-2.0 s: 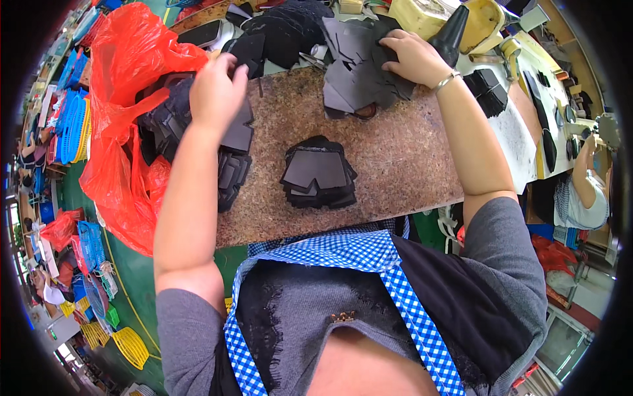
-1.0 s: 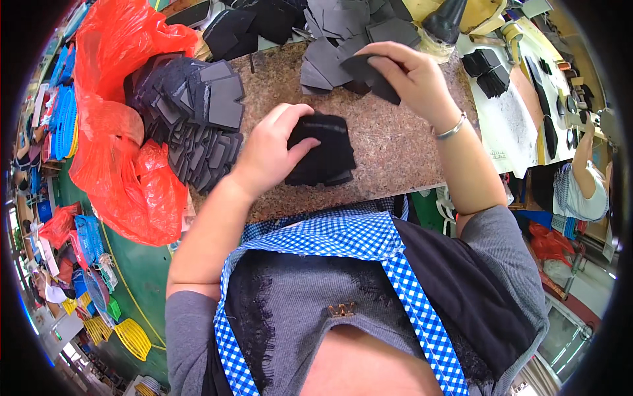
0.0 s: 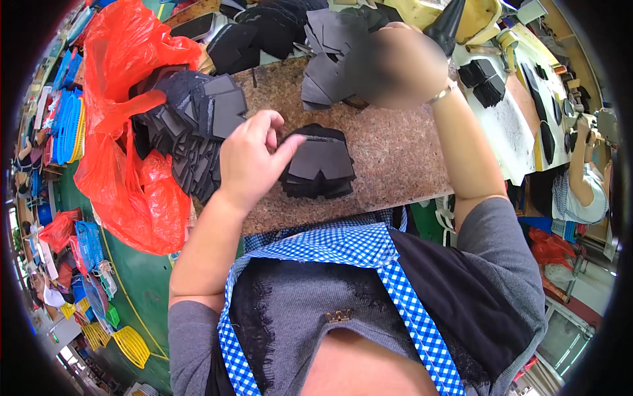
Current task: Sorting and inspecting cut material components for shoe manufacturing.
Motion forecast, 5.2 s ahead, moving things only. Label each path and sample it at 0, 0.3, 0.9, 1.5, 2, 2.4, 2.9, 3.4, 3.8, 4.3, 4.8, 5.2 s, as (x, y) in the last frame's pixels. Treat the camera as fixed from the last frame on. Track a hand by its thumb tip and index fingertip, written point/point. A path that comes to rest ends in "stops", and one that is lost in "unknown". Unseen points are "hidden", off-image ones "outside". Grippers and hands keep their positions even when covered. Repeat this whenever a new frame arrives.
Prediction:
black notched fabric piece: (233, 46) (233, 46) (235, 37) (319, 159) (312, 131) (312, 131) (312, 131) hidden hidden hidden hidden hidden
black notched fabric piece: hidden hidden (246, 81) (261, 112) (261, 112) (261, 112) (252, 110) (317, 159) (311, 135) stops
grey notched reinforcement piece: hidden hidden hidden (370, 90) (317, 152) (306, 155) (317, 155) hidden hidden hidden hidden hidden
grey notched reinforcement piece: hidden hidden hidden (389, 55) (389, 55) (389, 55) (389, 55) (385, 62) (312, 151) (318, 161) stops
black notched fabric piece: hidden hidden hidden hidden hidden hidden hidden hidden hidden hidden (273, 42) (255, 47)
left hand: (299, 139)/(277, 127) (227, 51)/(214, 38) (226, 51)/(222, 34) (307, 160)/(298, 129) (300, 159)/(284, 143) (280, 139)/(259, 136) (248, 115)/(232, 104) (303, 144)/(293, 120) (308, 158)/(292, 135) (298, 157)/(274, 137) (271, 33)/(261, 14) (255, 36)/(246, 40)
right hand: (382, 56)/(379, 37) (385, 59)/(376, 37) (382, 67)/(390, 59) (374, 92)/(373, 80) (328, 151)/(328, 121) (333, 161)/(324, 152) (389, 53)/(384, 41) (390, 86)/(395, 78) (330, 146)/(331, 118) (346, 127)/(349, 103) (375, 66)/(372, 42) (376, 66)/(381, 43)

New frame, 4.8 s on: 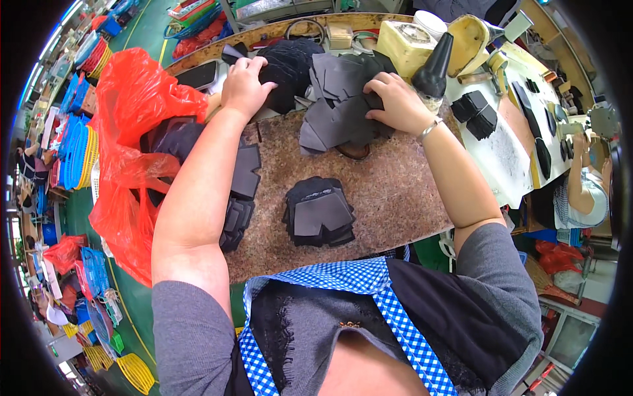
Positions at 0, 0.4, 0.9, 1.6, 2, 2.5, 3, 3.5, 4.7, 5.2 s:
stack of paired black and grey pieces: (319, 213) (319, 213) (319, 213) (319, 213) (319, 213) (328, 233) (202, 192) (203, 197) (194, 202) (194, 202)
pile of black fabric pieces: (293, 65) (293, 65) (293, 65) (293, 65) (293, 65) (293, 65) (293, 65) (274, 76) (261, 136) (259, 138)
black notched fabric piece: (277, 91) (260, 99) (324, 199) (324, 199) (324, 199) hidden hidden hidden hidden hidden
grey notched reinforcement piece: hidden (380, 105) (382, 103) (315, 193) (321, 200) (329, 239) (209, 187) (210, 191) (193, 198) (193, 198)
left hand: (275, 82)/(265, 62) (260, 87)/(252, 90) (310, 197)/(302, 183) (305, 198)/(292, 176) (308, 208)/(287, 188) (320, 254)/(317, 208) (203, 202)/(177, 182) (205, 199)/(188, 194) (263, 181)/(237, 154) (257, 172)/(248, 167)
right hand: (374, 112)/(370, 88) (375, 111)/(379, 88) (385, 92)/(390, 92) (336, 192)/(340, 169) (339, 194)/(340, 172) (345, 252)/(327, 201) (317, 165)/(317, 122) (282, 83)/(304, 39) (291, 99)/(283, 54) (328, 133)/(338, 109)

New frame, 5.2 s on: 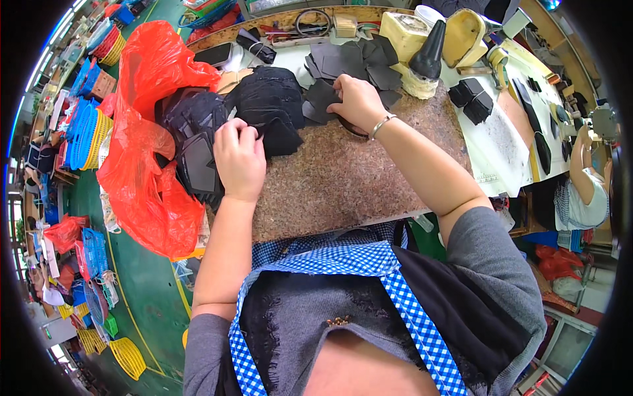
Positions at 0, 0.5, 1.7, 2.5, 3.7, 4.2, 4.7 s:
black notched fabric piece: (274, 134) (318, 211) (314, 198) stops
grey notched reinforcement piece: (321, 101) (323, 111) (340, 118) (338, 128) (317, 206) (312, 203) (317, 206)
left hand: (261, 140)/(253, 134) (305, 198)/(304, 184) (324, 128)/(313, 120) (335, 93)/(334, 112) (303, 210)/(292, 194) (303, 214)/(303, 201) (260, 128)/(247, 113)
right hand: (330, 111)/(339, 90) (332, 109)/(341, 103) (351, 115)/(360, 105) (342, 121)/(345, 113) (330, 206)/(335, 182) (333, 217)/(322, 207) (345, 125)/(347, 116)

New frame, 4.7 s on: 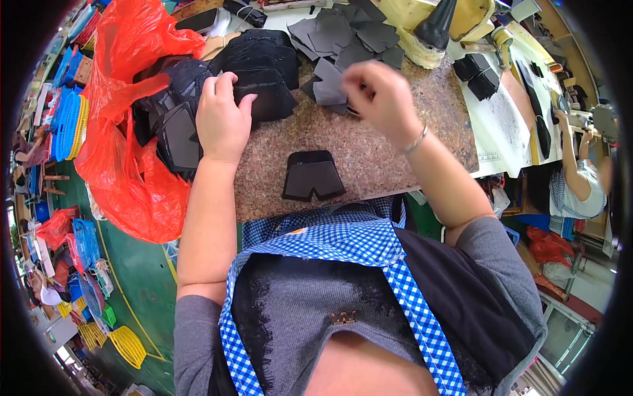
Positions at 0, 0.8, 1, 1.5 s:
black notched fabric piece: (263, 97) (277, 152) (318, 176) (307, 177)
grey notched reinforcement piece: hidden (378, 38) (382, 49) (399, 41)
left hand: (250, 96)/(235, 80) (268, 161)/(273, 139) (305, 170)/(306, 150) (364, 73)/(343, 56)
right hand: (346, 92)/(348, 83) (375, 47)/(381, 28) (385, 48)/(385, 35) (402, 39)/(408, 25)

